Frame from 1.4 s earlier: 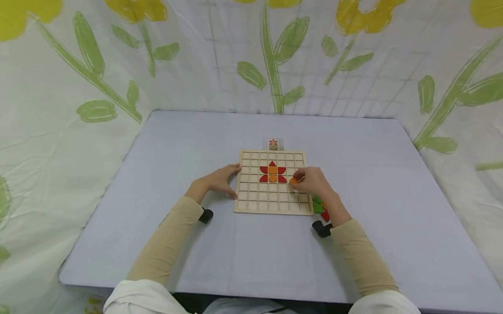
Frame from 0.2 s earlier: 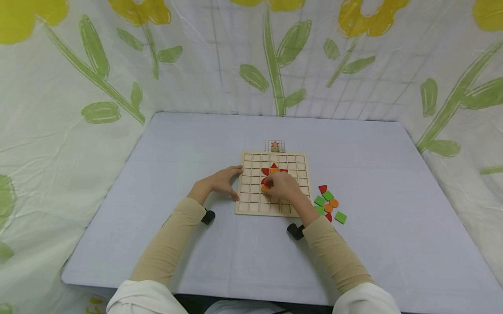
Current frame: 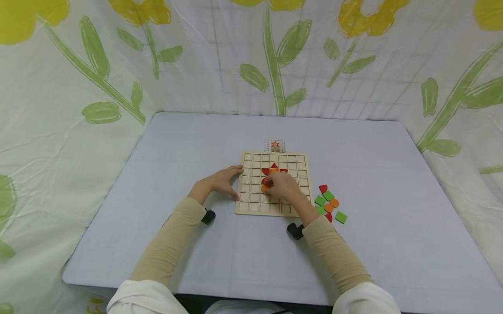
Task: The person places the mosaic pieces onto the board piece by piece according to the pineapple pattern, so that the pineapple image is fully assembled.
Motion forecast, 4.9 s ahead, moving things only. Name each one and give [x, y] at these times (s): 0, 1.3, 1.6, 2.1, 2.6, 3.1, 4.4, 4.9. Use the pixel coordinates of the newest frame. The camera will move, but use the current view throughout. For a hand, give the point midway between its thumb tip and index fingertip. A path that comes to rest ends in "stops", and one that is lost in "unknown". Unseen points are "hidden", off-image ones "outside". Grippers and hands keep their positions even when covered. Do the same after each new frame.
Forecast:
green square tile: [340, 217] [340, 217] [339, 217] [320, 195] [279, 188] stops
right hand: [260, 189] [337, 216] [337, 219] [318, 197] [277, 190] [272, 189] [304, 183] [335, 202]

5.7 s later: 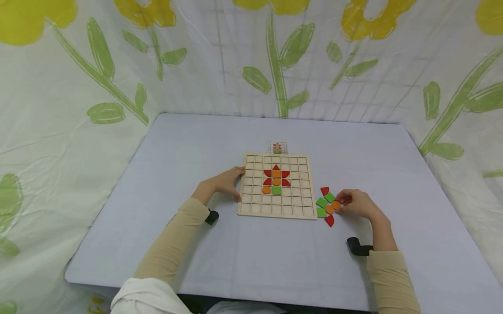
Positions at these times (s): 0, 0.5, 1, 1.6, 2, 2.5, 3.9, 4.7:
orange round tile: [336, 205] [337, 199] [319, 190] [291, 191] [286, 190] stops
right hand: [333, 208] [333, 201] [315, 192] [288, 193] [283, 193] [281, 191] [324, 194] [331, 191]

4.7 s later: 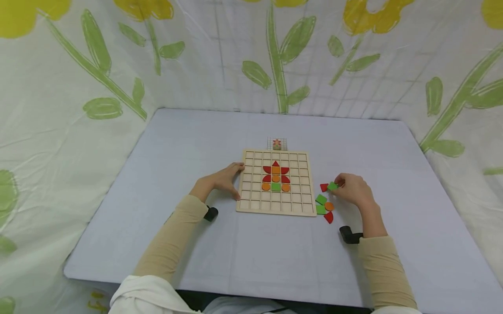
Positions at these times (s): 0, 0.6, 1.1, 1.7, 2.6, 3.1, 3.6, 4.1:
green square tile: [332, 187] [304, 187] [282, 191] [269, 195] stops
right hand: [331, 188] [302, 188] [280, 195] [266, 197] [263, 196] [270, 193] [320, 195] [326, 203]

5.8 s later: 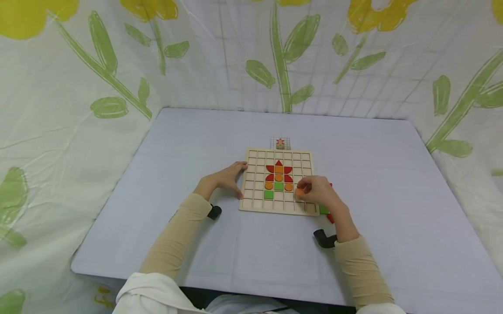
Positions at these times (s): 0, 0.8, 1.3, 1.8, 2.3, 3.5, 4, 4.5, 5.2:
orange round tile: [299, 194] [279, 195] stops
green square tile: [323, 199] [323, 199] [323, 199] [323, 199] [323, 199] [325, 197] [324, 194] [308, 193] [290, 196]
right hand: [294, 193] [274, 197] [273, 197] [284, 194] [315, 193] [322, 199] [321, 196] [305, 196] [287, 196]

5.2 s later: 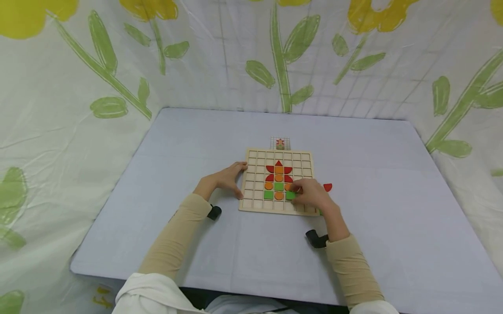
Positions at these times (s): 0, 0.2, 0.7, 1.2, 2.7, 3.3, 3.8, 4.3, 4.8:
red quarter-circle tile: [328, 187] [328, 187] [328, 187] hidden [297, 189] [268, 204] stops
right hand: [287, 197] [285, 198] [286, 197] [308, 189] [293, 192] [266, 206] [267, 203] [268, 203] [289, 198]

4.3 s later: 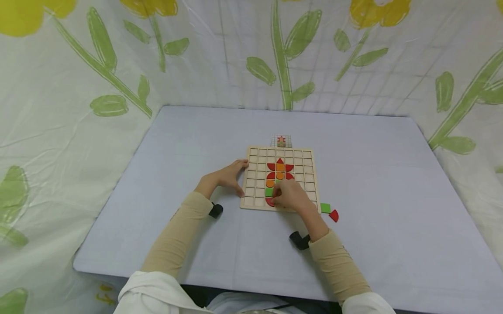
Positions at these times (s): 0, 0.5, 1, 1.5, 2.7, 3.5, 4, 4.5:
green square tile: [325, 208] [325, 208] [325, 208] [326, 207] [310, 196] [282, 201] stops
right hand: [269, 201] [291, 196] [322, 208] [324, 210] [306, 199] [281, 204] [277, 204] [285, 201]

